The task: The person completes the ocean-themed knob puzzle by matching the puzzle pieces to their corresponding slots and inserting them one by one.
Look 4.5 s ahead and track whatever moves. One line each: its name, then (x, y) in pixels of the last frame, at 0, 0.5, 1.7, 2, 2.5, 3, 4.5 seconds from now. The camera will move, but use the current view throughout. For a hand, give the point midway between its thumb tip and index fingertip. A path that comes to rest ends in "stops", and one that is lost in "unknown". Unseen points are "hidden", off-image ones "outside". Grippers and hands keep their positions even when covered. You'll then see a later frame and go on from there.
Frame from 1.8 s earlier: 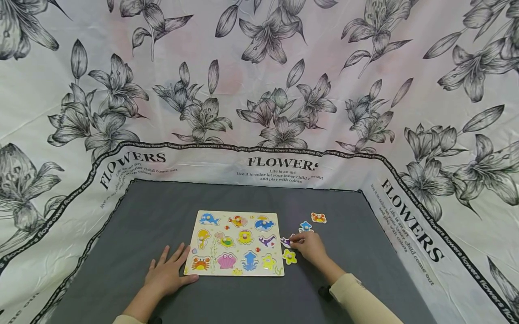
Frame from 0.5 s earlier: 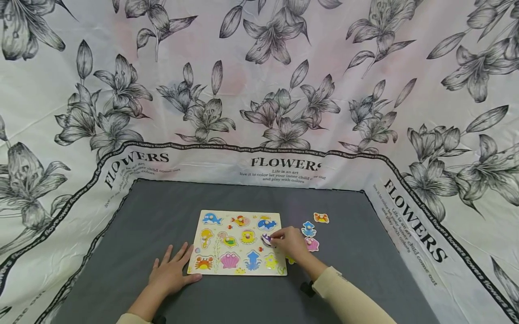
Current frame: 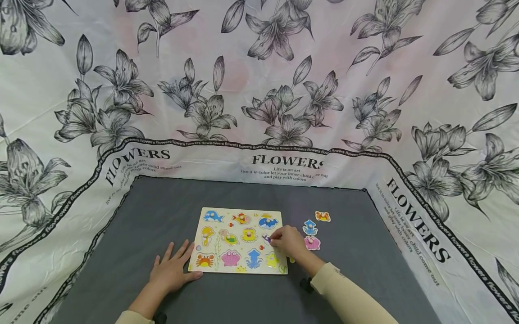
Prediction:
orange crab puzzle piece: (323, 216) (323, 216) (320, 216) (320, 216) (309, 212) (287, 214) (201, 260)
right hand: (274, 240) (287, 223) (325, 212) (325, 213) (315, 210) (291, 214) (207, 258)

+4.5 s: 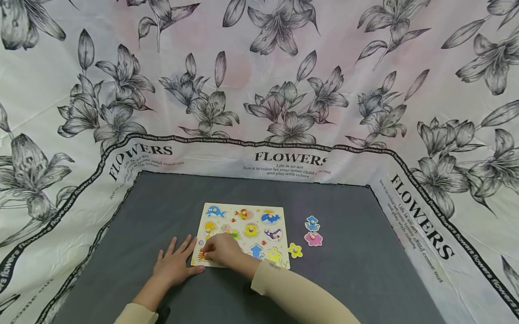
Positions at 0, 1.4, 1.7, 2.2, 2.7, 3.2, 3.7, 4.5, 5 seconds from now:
pink octopus puzzle piece: (313, 238) (311, 238) (304, 232) (286, 227) (259, 236) (231, 254) stops
right hand: (209, 254) (313, 235) (306, 230) (289, 224) (261, 234) (232, 250) (237, 242) (296, 216) (308, 215)

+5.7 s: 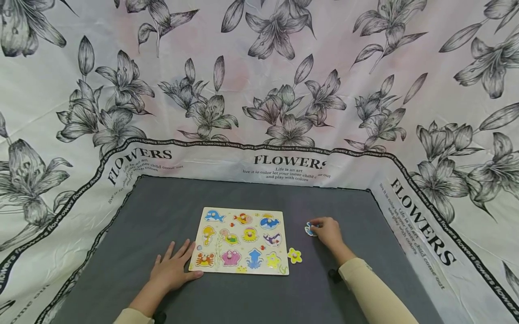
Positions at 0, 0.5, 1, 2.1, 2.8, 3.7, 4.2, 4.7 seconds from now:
blue squid puzzle piece: (311, 229) (309, 229) (299, 227) (268, 239) (255, 252) (252, 258) stops
right hand: (314, 224) (313, 224) (303, 222) (271, 235) (257, 247) (255, 254) (257, 253) (274, 242)

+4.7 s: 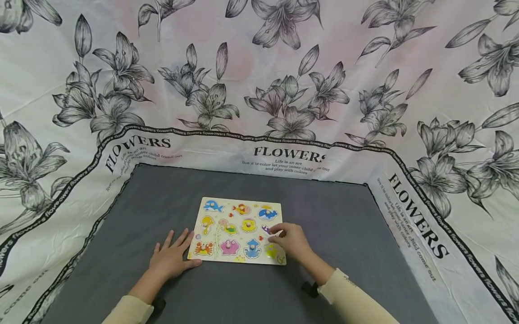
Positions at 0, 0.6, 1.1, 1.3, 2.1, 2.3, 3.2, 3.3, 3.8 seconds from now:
yellow starfish puzzle piece: (293, 248) (293, 248) (291, 246) (291, 246) (288, 241) (282, 241) (270, 249) stops
right hand: (273, 234) (292, 238) (293, 245) (293, 245) (290, 240) (285, 239) (272, 246) stops

